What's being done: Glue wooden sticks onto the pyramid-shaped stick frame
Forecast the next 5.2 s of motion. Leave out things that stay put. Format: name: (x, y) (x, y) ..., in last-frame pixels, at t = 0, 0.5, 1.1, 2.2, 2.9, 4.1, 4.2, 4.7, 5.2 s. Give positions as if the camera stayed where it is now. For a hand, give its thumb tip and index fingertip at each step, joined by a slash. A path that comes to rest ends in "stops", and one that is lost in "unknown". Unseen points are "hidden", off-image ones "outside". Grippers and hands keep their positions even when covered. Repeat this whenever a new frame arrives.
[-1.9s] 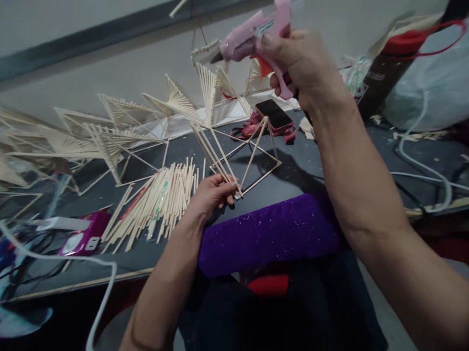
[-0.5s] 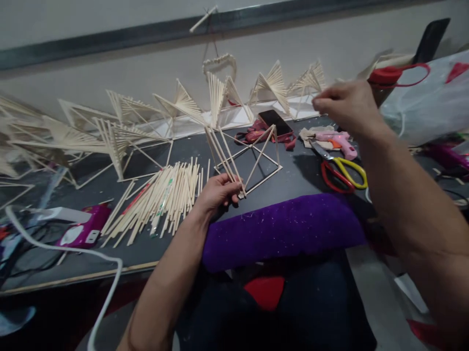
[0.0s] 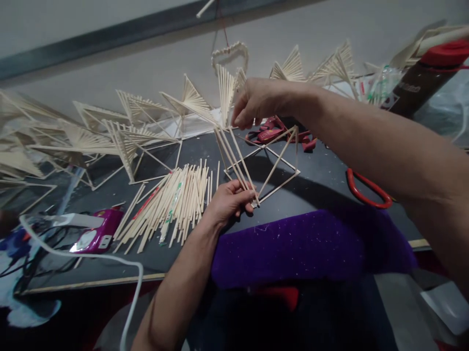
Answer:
right hand: (239, 126)/(234, 126) (231, 127)/(231, 128) (229, 130)/(227, 130) (230, 129)/(224, 131) (227, 131)/(229, 132) (239, 66)/(243, 85) (250, 81)/(273, 112) (272, 189)/(270, 192) (260, 200)/(265, 204)

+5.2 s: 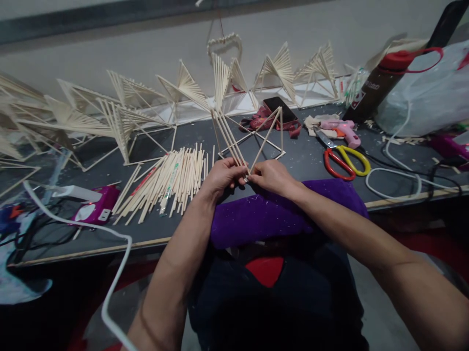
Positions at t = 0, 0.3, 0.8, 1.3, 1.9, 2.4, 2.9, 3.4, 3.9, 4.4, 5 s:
red and yellow scissors: (341, 156) (341, 156) (341, 156) (341, 156) (342, 153) (342, 157) (325, 169) (284, 196) (287, 192) (309, 195) (332, 210)
wooden stick: (234, 144) (235, 144) (196, 110) (189, 115) (239, 134) (210, 137) (181, 155) (185, 163) (203, 174) (218, 185) (245, 228)
left hand: (249, 169)/(247, 167) (249, 170)/(247, 169) (230, 162)/(225, 156) (250, 156)/(248, 157) (275, 163)/(274, 164) (263, 158)/(263, 155) (248, 148)/(242, 150) (237, 141)/(229, 149) (255, 148)/(247, 156) (269, 156)/(258, 150) (282, 185)/(277, 186)
right hand: (251, 177)/(254, 181) (252, 174)/(254, 180) (254, 170)/(254, 172) (270, 163)/(273, 168) (340, 160)/(343, 149) (346, 165)/(347, 145) unknown

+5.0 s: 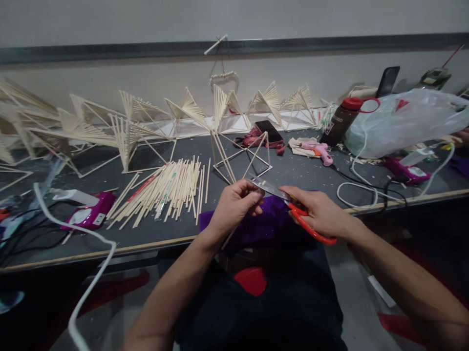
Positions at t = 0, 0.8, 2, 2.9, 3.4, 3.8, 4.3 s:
red and yellow scissors: (297, 209) (292, 211) (298, 215) (306, 218) (307, 217) (313, 219) (314, 219)
wooden stick: (234, 227) (253, 197) (266, 197) (274, 199) (276, 199) (279, 199) (280, 199)
left hand: (265, 193)/(262, 193) (264, 192)/(262, 202) (273, 199)/(269, 201) (280, 200)/(280, 211) (283, 198)/(281, 209) (284, 201)/(284, 214) (283, 202)/(284, 208)
right hand: (288, 213)/(277, 193) (285, 212)/(275, 198) (292, 218)/(280, 201) (301, 220)/(287, 206) (296, 230)/(288, 198) (307, 222)/(293, 208) (300, 230)/(294, 198)

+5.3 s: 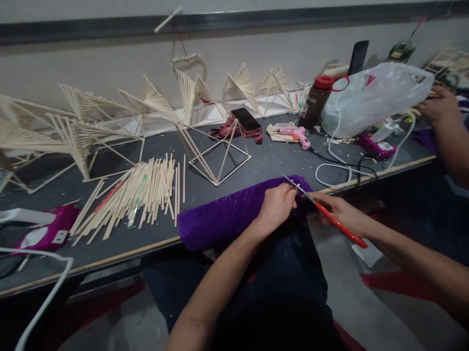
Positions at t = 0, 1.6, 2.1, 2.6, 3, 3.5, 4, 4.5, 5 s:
red and yellow scissors: (324, 210) hidden hidden (329, 207) (329, 190) (287, 162) (287, 166) stops
wooden stick: hidden hidden hidden hidden (287, 187) (239, 198) (281, 194) (235, 106) (200, 122)

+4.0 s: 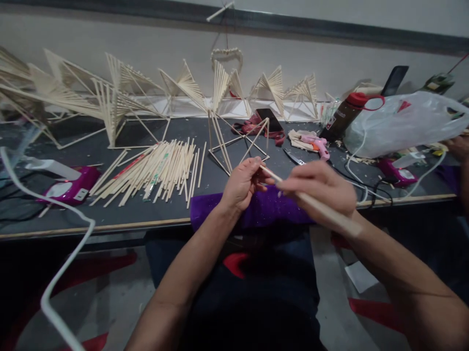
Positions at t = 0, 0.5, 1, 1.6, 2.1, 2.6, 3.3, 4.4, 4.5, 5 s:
wooden stick: (304, 196) (286, 103) (243, 113) (257, 115) (239, 123) (231, 147) (250, 156) (223, 116) (222, 117) (223, 132)
left hand: (264, 159)/(265, 167) (226, 201)/(229, 195) (228, 206)/(233, 195) (218, 160)/(216, 157) (242, 157)/(240, 157) (241, 173)/(237, 176) (259, 186)/(258, 187) (223, 150)/(215, 145) (227, 150)/(222, 145) (231, 169)/(232, 159)
right hand: (282, 190)/(276, 190) (271, 101)/(270, 117) (227, 112)/(232, 127) (252, 104)/(254, 121) (228, 131)/(241, 140) (250, 160)/(255, 154) (242, 130)/(250, 135) (224, 112)/(224, 116) (224, 114)/(222, 118) (229, 129)/(226, 132)

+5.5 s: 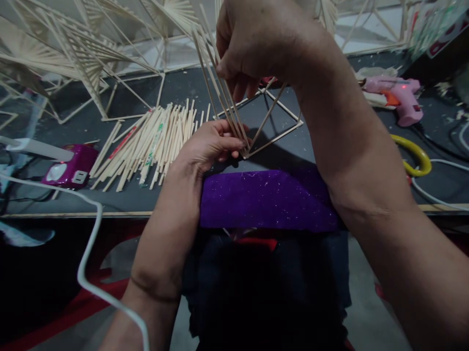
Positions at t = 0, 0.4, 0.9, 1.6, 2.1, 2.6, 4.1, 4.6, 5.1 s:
wooden stick: (225, 83) (227, 87) (227, 86) (225, 84) (231, 86) (230, 91) (226, 93) (228, 96) (230, 97)
left hand: (247, 145)/(249, 133) (247, 147)/(249, 136) (246, 147)/(248, 137) (247, 145)/(249, 132) (251, 149)/(249, 139) (250, 151)/(249, 142) (252, 149)/(252, 145) (249, 149)/(249, 149) (251, 148)/(250, 143)
right hand: (233, 82)/(229, 84) (230, 83)/(228, 88) (228, 82)/(227, 89) (225, 83)/(227, 88) (231, 77)/(230, 86) (230, 87)/(230, 94) (225, 57)/(227, 68) unknown

